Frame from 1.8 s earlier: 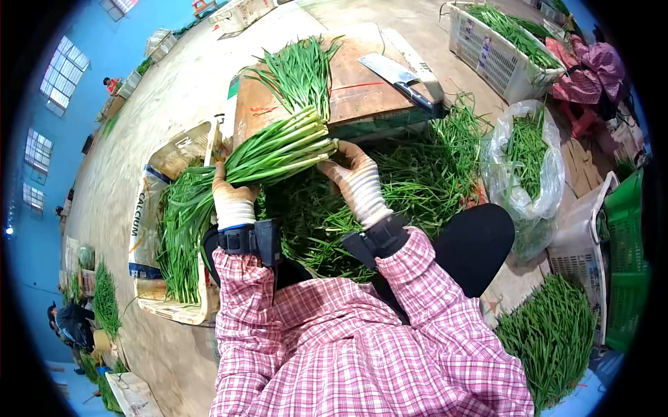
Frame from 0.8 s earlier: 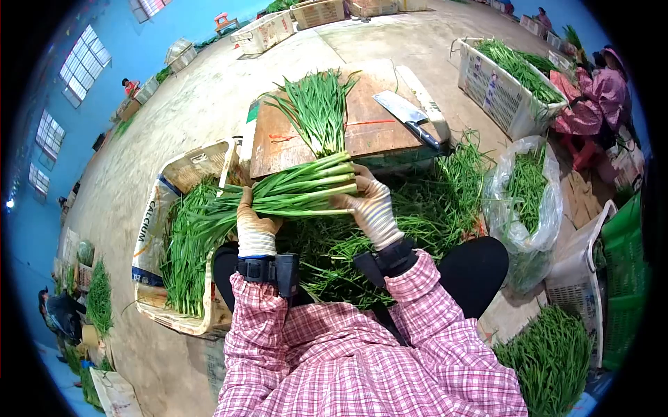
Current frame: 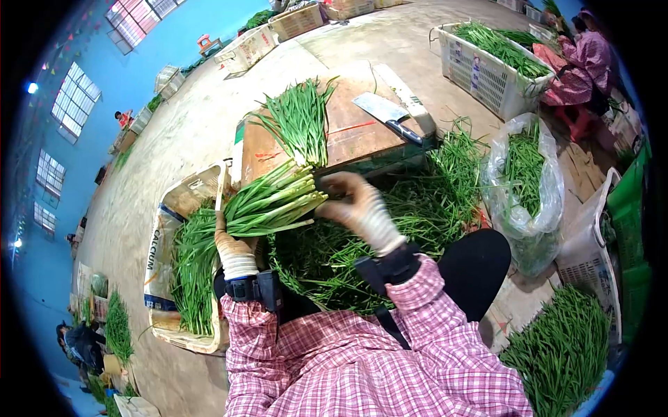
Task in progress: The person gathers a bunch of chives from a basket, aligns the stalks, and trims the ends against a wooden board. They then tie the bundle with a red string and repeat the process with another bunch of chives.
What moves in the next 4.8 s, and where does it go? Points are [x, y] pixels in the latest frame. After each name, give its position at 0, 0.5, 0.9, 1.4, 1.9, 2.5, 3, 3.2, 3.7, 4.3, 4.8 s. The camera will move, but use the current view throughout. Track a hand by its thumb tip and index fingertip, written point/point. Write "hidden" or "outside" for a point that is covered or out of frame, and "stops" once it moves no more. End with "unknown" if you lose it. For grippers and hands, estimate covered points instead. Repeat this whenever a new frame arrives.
bunch of green chives: [256, 208] [261, 207] [263, 205] [264, 204] [258, 207] [265, 221] [256, 232] [247, 235] [235, 252] [226, 261] [217, 271]
left hand: [218, 209]/[234, 201] [225, 207]/[242, 199] [223, 207]/[240, 199] [226, 207]/[243, 199] [222, 210]/[240, 202] [225, 212]/[240, 204] [213, 223]/[224, 213] [203, 230]/[202, 215] [203, 259]/[194, 237] [205, 270]/[196, 250] [203, 286]/[199, 277]
right hand: [320, 201]/[326, 185] [323, 195]/[322, 185] [313, 213]/[327, 179] [330, 190]/[330, 181] [349, 189]/[355, 179] [344, 195]/[342, 189] [341, 213]/[338, 207] [338, 221]/[332, 214] [336, 227]/[333, 220] [353, 229]/[341, 221] [354, 247]/[347, 242]

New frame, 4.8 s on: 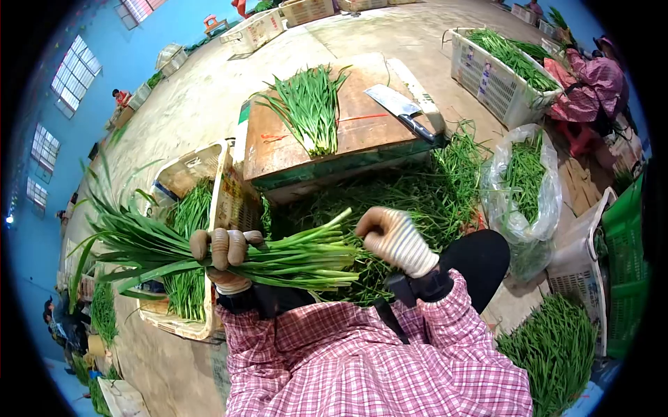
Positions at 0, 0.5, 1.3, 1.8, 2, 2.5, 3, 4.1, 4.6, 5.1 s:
bunch of green chives: [224, 254] [188, 235] [232, 212] [242, 208] [251, 204] [263, 177] [268, 186] [274, 191] stops
left hand: [208, 270]/[203, 261] [212, 250]/[201, 231] [236, 199]/[243, 197] [258, 196]/[265, 197] [271, 198]/[276, 199] [225, 174]/[247, 169] [260, 215]/[296, 200] [302, 216]/[307, 205] [303, 219]/[312, 209] [294, 216]/[312, 206]
right hand: [367, 237]/[359, 231] [357, 197]/[367, 167] [356, 252]/[359, 199] [315, 274]/[314, 202] [322, 265]/[323, 206] [302, 222]/[297, 225] [303, 220]/[289, 222] [308, 204]/[321, 198] [323, 225]/[325, 218] [329, 212]/[323, 208]

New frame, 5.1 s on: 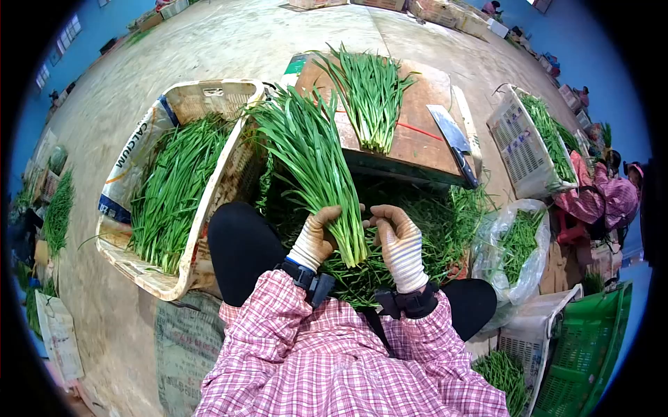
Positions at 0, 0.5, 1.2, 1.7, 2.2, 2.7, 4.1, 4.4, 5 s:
left hand: [337, 207]/[355, 202] [338, 209]/[351, 199] [339, 214]/[349, 205] [346, 218]/[347, 199] [346, 216]/[349, 200] [347, 211]/[345, 198] [329, 209]/[341, 199] [330, 207]/[337, 201] [339, 206]/[343, 198]
right hand: [380, 220]/[373, 212] [363, 227]/[357, 217] [357, 226]/[359, 211] [355, 230]/[360, 211] [367, 223]/[369, 208] [384, 264]/[378, 257] [354, 218]/[354, 209] [351, 218]/[356, 216] [356, 209]/[356, 207]

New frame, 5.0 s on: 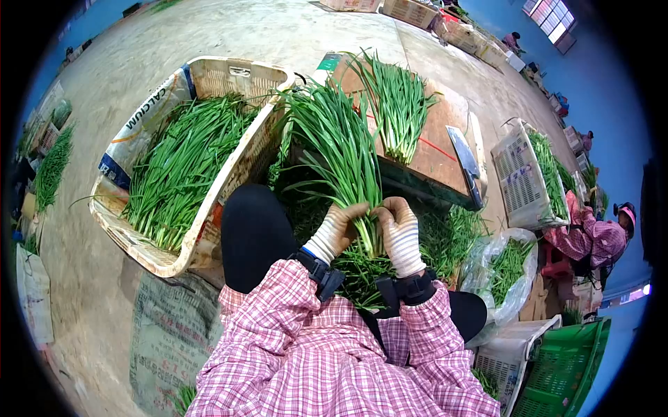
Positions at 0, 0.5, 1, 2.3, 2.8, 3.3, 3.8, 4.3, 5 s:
bunch of green chives: [344, 165] [346, 166] [350, 168] [349, 166] [353, 172] [351, 176] [352, 170] [351, 168] [355, 180]
left hand: [363, 205]/[366, 198] [370, 214]/[364, 199] [355, 209]/[368, 201] [361, 216]/[363, 214] [363, 221]/[365, 205] [364, 215]/[369, 207] [366, 206]/[372, 198] [361, 205]/[366, 199] [357, 203]/[367, 202]
right hand: [380, 211]/[380, 209] [384, 206]/[386, 202] [394, 221]/[399, 203] [366, 209]/[373, 209] [406, 179]/[405, 179] [383, 240]/[387, 229] [378, 241]/[375, 232] [369, 242]/[371, 235] [395, 237]/[400, 222]

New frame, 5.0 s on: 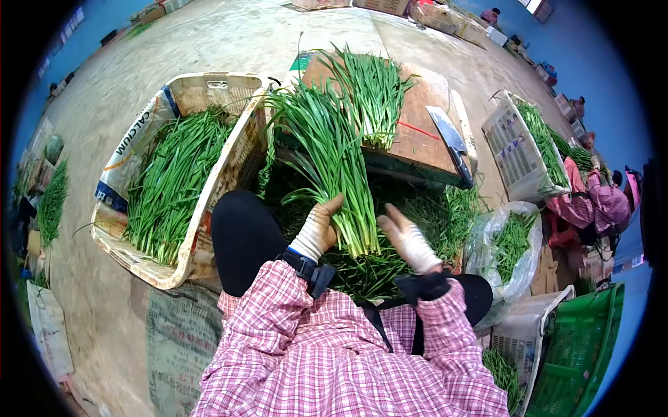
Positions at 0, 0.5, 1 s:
bunch of green chives: [334, 172] [327, 152] [356, 139]
left hand: [339, 195]/[350, 192] [358, 213]/[353, 200] [367, 229]/[357, 198]
right hand: [380, 223]/[386, 208] [332, 244]/[353, 215] [439, 178]/[432, 170]

